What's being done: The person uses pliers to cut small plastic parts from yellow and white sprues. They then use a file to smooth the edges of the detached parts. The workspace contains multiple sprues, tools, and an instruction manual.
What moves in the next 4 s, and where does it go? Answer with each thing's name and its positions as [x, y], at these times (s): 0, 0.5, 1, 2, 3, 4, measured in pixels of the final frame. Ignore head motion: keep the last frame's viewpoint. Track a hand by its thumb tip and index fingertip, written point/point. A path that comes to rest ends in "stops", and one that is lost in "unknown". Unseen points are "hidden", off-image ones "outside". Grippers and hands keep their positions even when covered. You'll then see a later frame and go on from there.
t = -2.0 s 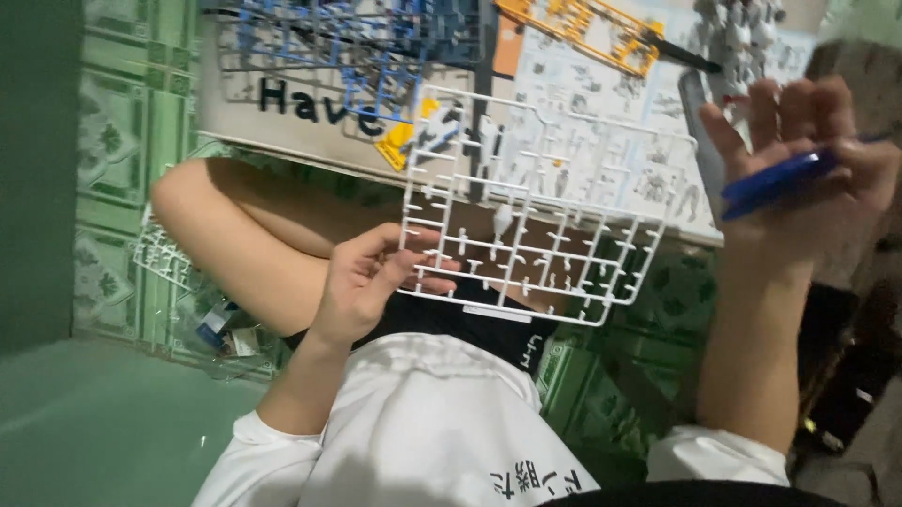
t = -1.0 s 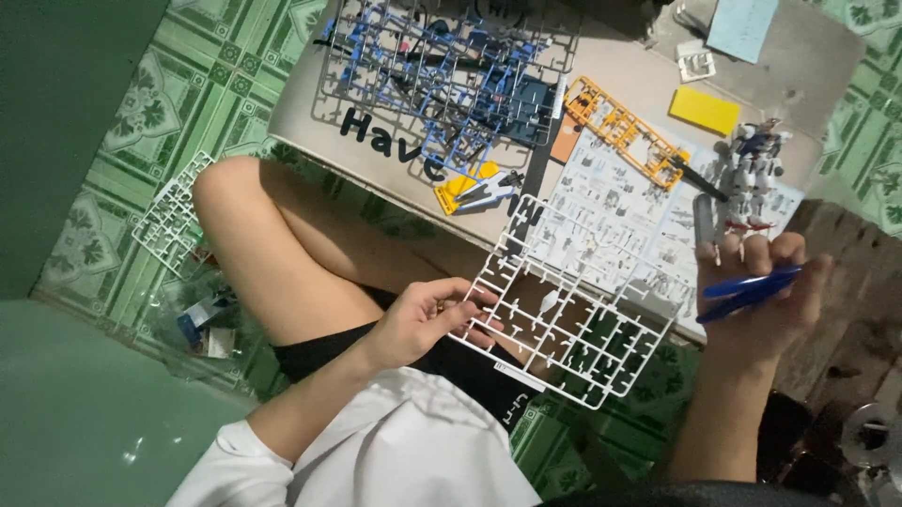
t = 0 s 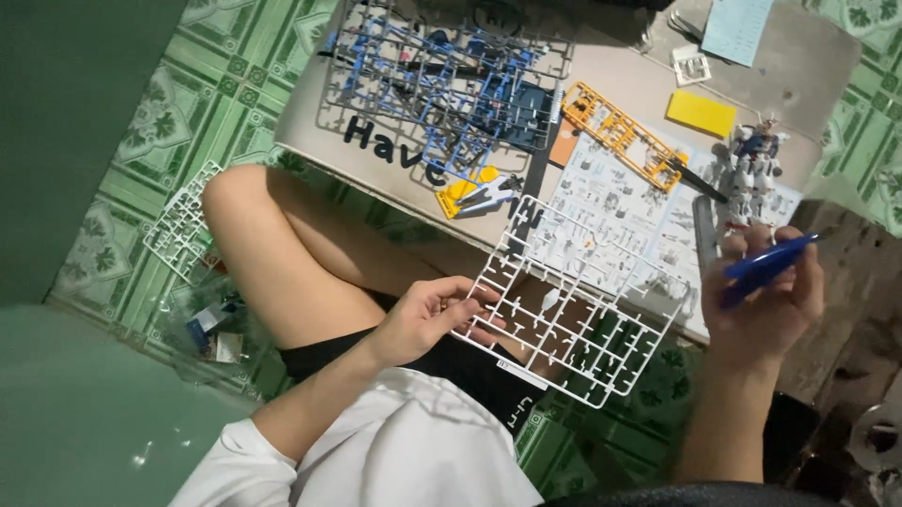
white plastic sprue with a few parts: [568, 300] [540, 318] [519, 298] [535, 282] [465, 217] [452, 210]
blue-handled cutting pliers: [769, 263] [752, 281] [746, 298] [765, 277] [786, 283] [787, 282]
left hand: [474, 309]/[493, 300] [468, 316]/[488, 312] [438, 307]/[459, 296] [438, 298]/[459, 285] [378, 252]/[394, 239] [368, 247]/[380, 234]
right hand: [808, 248]/[788, 235] [782, 265]/[770, 246] [780, 279]/[746, 265] [804, 262]/[775, 247] [840, 274]/[773, 263] [830, 265]/[792, 272]

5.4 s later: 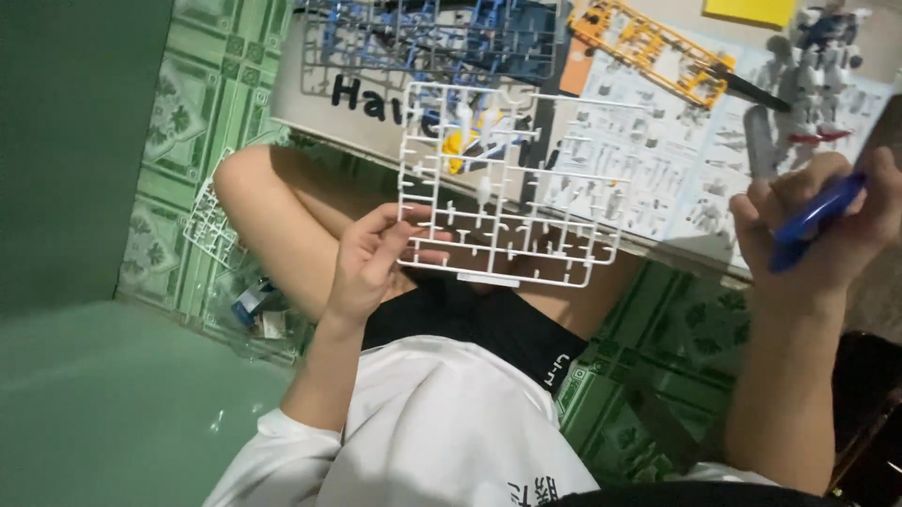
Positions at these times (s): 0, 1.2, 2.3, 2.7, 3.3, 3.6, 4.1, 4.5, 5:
white plastic sprue with a few parts: [516, 184] [525, 191] [524, 196] [549, 230] [584, 262] [589, 262] [583, 264] [587, 279] [598, 296]
blue-handled cutting pliers: [820, 215] [787, 221] [789, 203] [790, 210] [806, 227] [795, 200] [782, 168] [762, 169] [773, 168]
left hand: [404, 230]/[425, 213] [415, 235]/[435, 221] [411, 239]/[430, 226] [436, 265]/[457, 250] [458, 294]/[481, 280] [461, 294]/[485, 280] [458, 298]/[488, 280] [464, 308]/[490, 292] [459, 316]/[486, 297]
right hand: [885, 161]/[815, 194] [838, 173]/[809, 178] [856, 159]/[814, 172] [851, 159]/[820, 167] [852, 189]/[817, 189] [833, 183]/[816, 175] [835, 157]/[813, 138] [792, 159]/[776, 112] [812, 149]/[798, 114]

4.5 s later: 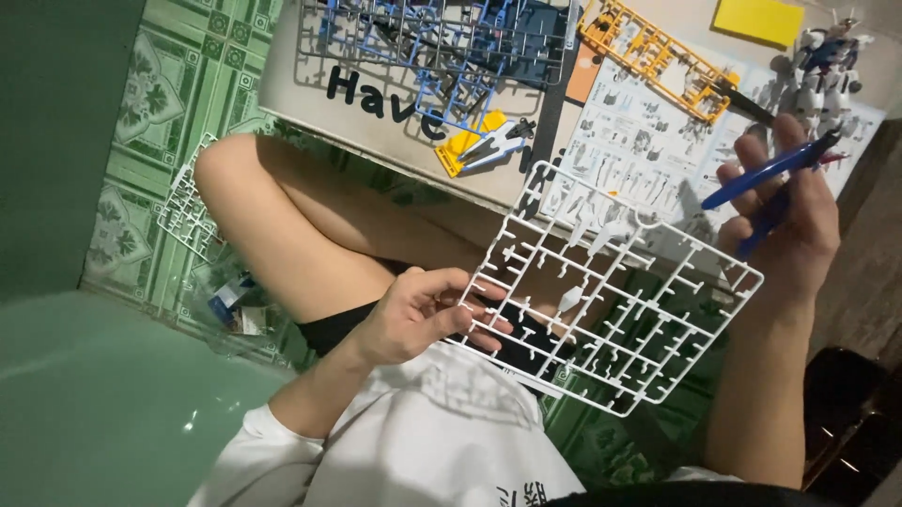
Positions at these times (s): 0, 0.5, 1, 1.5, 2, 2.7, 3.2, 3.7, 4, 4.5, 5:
white plastic sprue with a few parts: [600, 290] [609, 307] [602, 315] [605, 316] [595, 318] [584, 312] [574, 305] [567, 302] [573, 298] [580, 284] [582, 278]
blue-handled cutting pliers: [775, 180] [785, 179] [794, 187] [796, 211] [811, 208] [802, 174] [785, 185] [798, 197] [797, 202] [786, 196] [787, 198]
left hand: [471, 316]/[498, 299] [466, 324]/[493, 304] [462, 335]/[487, 315] [459, 329]/[485, 315] [448, 327]/[474, 308] [438, 316]/[464, 298] [434, 310]/[458, 293] [431, 306]/[455, 286] [437, 304]/[461, 286] [453, 295]/[475, 280] [450, 294]/[472, 276]
right hand: [808, 172]/[793, 122] [827, 163]/[813, 125] [838, 166]/[811, 132] [817, 182]/[788, 175] [838, 176]/[802, 181] [824, 179]/[789, 151] [835, 164]/[791, 163] [795, 177]/[794, 189] [806, 181]/[780, 202] [790, 182]/[764, 187] [790, 188]/[769, 185]

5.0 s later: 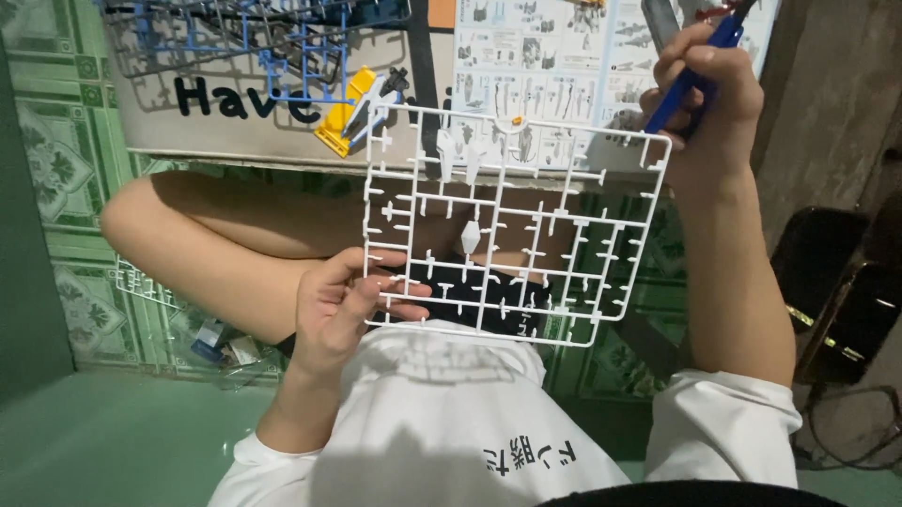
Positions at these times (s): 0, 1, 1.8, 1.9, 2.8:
white plastic sprue with a few parts: [509, 225] [507, 225] [500, 236] [499, 237] [341, 163]
blue-handled cutting pliers: [700, 70] [686, 63] [671, 71] [672, 71] [681, 75]
left hand: [372, 285]/[397, 257] [381, 337]/[421, 265] [377, 374]/[419, 281] [374, 374]/[426, 280] [231, 263]/[255, 220]
right hand: [700, 58]/[679, 61] [709, 37]/[676, 61] [697, 45]/[675, 64] [697, 43]/[674, 62] [699, 47]/[681, 35]

